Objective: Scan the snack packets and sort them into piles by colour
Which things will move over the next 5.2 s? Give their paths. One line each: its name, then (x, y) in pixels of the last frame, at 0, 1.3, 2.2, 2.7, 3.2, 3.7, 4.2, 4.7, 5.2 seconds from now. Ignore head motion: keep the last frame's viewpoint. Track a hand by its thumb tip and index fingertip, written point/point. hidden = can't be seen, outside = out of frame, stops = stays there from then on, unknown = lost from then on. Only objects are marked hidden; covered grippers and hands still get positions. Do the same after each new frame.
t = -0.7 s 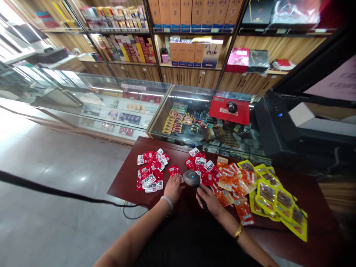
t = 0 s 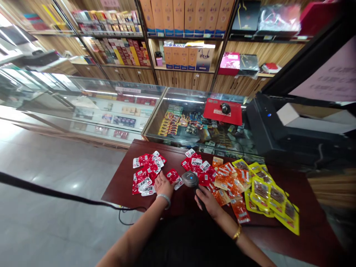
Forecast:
grey handheld barcode scanner: (192, 182) (193, 182) (189, 181) (190, 182) (190, 186) (186, 187) (189, 187) stops
red snack packet with white label: hidden (159, 160) (159, 160) (168, 164) (182, 163) hidden hidden hidden hidden
red snack packet with white label: hidden hidden hidden hidden (153, 170) (151, 172) (170, 167) (182, 166) (197, 161)
right hand: (196, 189)/(194, 190) (197, 189)/(194, 190) (193, 189)/(191, 190) (194, 191)/(191, 191) (195, 194)/(192, 194) (192, 196)/(189, 196) (194, 195)/(190, 193) stops

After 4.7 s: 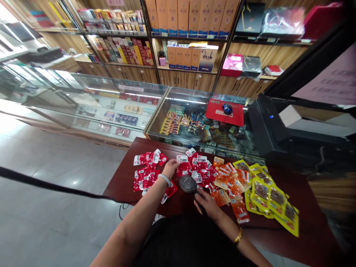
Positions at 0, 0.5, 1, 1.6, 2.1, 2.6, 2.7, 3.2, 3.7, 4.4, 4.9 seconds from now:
grey handheld barcode scanner: (190, 187) (190, 185) (192, 183) (188, 182) (189, 183) (190, 184) (191, 184) (192, 184) (190, 185) (194, 180) (191, 182)
red snack packet with white label: (182, 165) (198, 160) hidden hidden hidden hidden hidden hidden hidden hidden hidden
red snack packet with white label: (169, 192) (170, 188) (179, 177) (214, 175) stops
red snack packet with white label: (159, 157) (159, 157) (159, 157) (159, 157) (170, 167) (172, 168) (172, 171) (173, 169) (190, 169) hidden hidden
red snack packet with white label: hidden hidden hidden hidden (160, 164) hidden hidden hidden (160, 162) (178, 171) (179, 172)
left hand: (181, 160)/(179, 162) (169, 196)/(166, 188) (177, 181)/(175, 178) (170, 169)/(164, 159) (179, 185)/(179, 175) (172, 171)/(170, 159) (171, 170)/(169, 162) (170, 166)/(167, 165) (173, 163)/(168, 161) (180, 174)/(176, 170) (183, 175)/(183, 171)
right hand: (195, 194)/(190, 192) (195, 192)/(192, 193) (197, 190)/(193, 188) (193, 190)/(190, 188) (193, 189)/(190, 190) (195, 192)/(192, 191) (196, 192)/(192, 191) (197, 191)/(193, 191) (195, 191)/(191, 191) (198, 188)/(195, 187) (195, 189)/(192, 188)

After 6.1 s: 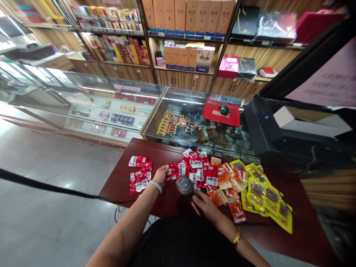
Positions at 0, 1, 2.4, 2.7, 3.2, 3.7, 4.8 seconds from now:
grey handheld barcode scanner: (186, 188) (185, 189) (180, 189) (179, 189) (181, 186) (178, 190) (185, 187)
red snack packet with white label: (140, 186) (150, 188) (212, 177) stops
red snack packet with white label: hidden (138, 178) (137, 177) (139, 178) (168, 182) hidden hidden
red snack packet with white label: hidden hidden (148, 170) (148, 170) (148, 170) (149, 169) (178, 174)
left hand: (171, 165)/(172, 167) (153, 196)/(145, 188) (147, 180)/(135, 180) (146, 181)/(137, 181) (169, 188)/(165, 186) (155, 173)/(147, 171) (181, 174)/(178, 174)
right hand: (192, 196)/(187, 193) (191, 195)/(187, 193) (186, 196)/(182, 193) (184, 195)/(181, 193) (186, 192)/(182, 191) (184, 196)/(180, 195) (191, 195)/(186, 194)

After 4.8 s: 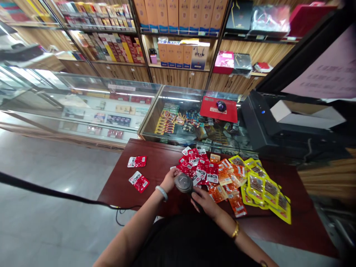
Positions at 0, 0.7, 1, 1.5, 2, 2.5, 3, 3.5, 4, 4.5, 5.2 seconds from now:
grey handheld barcode scanner: (185, 185) (182, 190) (182, 191) (184, 189) (184, 187) (199, 182) (204, 186) (208, 186) (200, 185) (174, 179) (181, 167)
red snack packet with white label: (139, 182) (149, 180) (162, 175) (182, 166) hidden hidden hidden hidden hidden hidden hidden
red snack packet with white label: (137, 162) (137, 162) (137, 162) (137, 162) (154, 168) (172, 174) hidden hidden hidden hidden hidden
red snack packet with white label: hidden hidden hidden hidden hidden hidden (184, 179) (181, 179) (173, 180) (163, 180) (144, 162)
left hand: (180, 173)/(177, 173) (148, 179)/(143, 182) (159, 173)/(156, 177) (174, 166)/(171, 168) unknown
right hand: (191, 193)/(187, 192) (188, 196)/(184, 194) (188, 198)/(185, 195) (190, 196)/(186, 195) (190, 194)/(186, 193) (204, 190)/(199, 188) (211, 195)/(205, 196) (214, 195)/(211, 199) (205, 194)/(200, 194) (179, 186)/(177, 185) (186, 172)/(183, 173)

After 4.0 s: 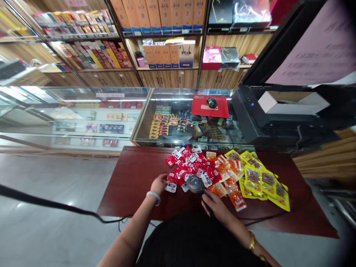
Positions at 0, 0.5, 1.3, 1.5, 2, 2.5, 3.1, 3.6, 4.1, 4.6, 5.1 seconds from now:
grey handheld barcode scanner: (196, 186) (170, 183) (177, 169) (179, 171) (179, 177) (170, 185) (184, 189) (185, 188) (182, 187) (173, 188) (186, 186)
red snack packet with white label: (172, 183) (161, 184) (141, 168) stops
red snack packet with white label: hidden hidden (173, 157) (174, 158) (176, 159) (161, 167) (145, 160) stops
red snack packet with white label: hidden hidden hidden hidden hidden hidden hidden (181, 175) (174, 177) (164, 178) (152, 172)
left hand: (169, 181)/(169, 179) (155, 182)/(157, 179) (165, 160)/(162, 155) (171, 162)/(169, 161) (176, 162)/(171, 158) (160, 167)/(158, 168) (182, 177)/(178, 171) (181, 177)/(178, 172) (167, 171)/(169, 174) (153, 174)/(156, 175) (184, 168)/(178, 166)
right hand: (202, 195)/(198, 195) (175, 189)/(174, 189) (181, 174)/(179, 176) (183, 176)/(181, 178) (182, 182)/(181, 185) (175, 191)/(174, 191) (189, 196)/(186, 194) (190, 194)/(188, 193) (186, 193)/(184, 193) (178, 194)/(177, 194) (191, 192)/(188, 192)

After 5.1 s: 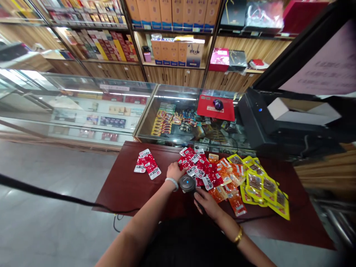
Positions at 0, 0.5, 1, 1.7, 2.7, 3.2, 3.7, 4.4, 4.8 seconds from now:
grey handheld barcode scanner: (189, 186) (193, 183) (193, 182) (190, 182) (183, 186) (182, 189) (172, 196) (193, 183) (188, 186)
red snack packet with white label: hidden hidden (185, 164) (173, 174) (153, 169) stops
red snack packet with white label: hidden hidden hidden hidden (171, 177) (167, 178) (157, 177) (144, 173) (144, 173)
red snack packet with white label: hidden hidden hidden hidden hidden hidden (182, 185) (185, 185) (170, 187)
left hand: (187, 168)/(180, 166) (186, 163)/(184, 163) (194, 169)/(187, 167) (179, 176)/(178, 170) (160, 179)/(158, 170) (167, 175)/(165, 173) (152, 174)/(152, 175) (188, 183)/(185, 175) (171, 190)/(166, 181)
right hand: (194, 193)/(190, 193) (198, 190)/(194, 190) (197, 190)/(194, 190) (194, 189)/(192, 191) (187, 193)/(185, 193) (187, 196)/(184, 195) (179, 202)/(176, 203) (197, 191)/(195, 194) (192, 193)/(190, 194)

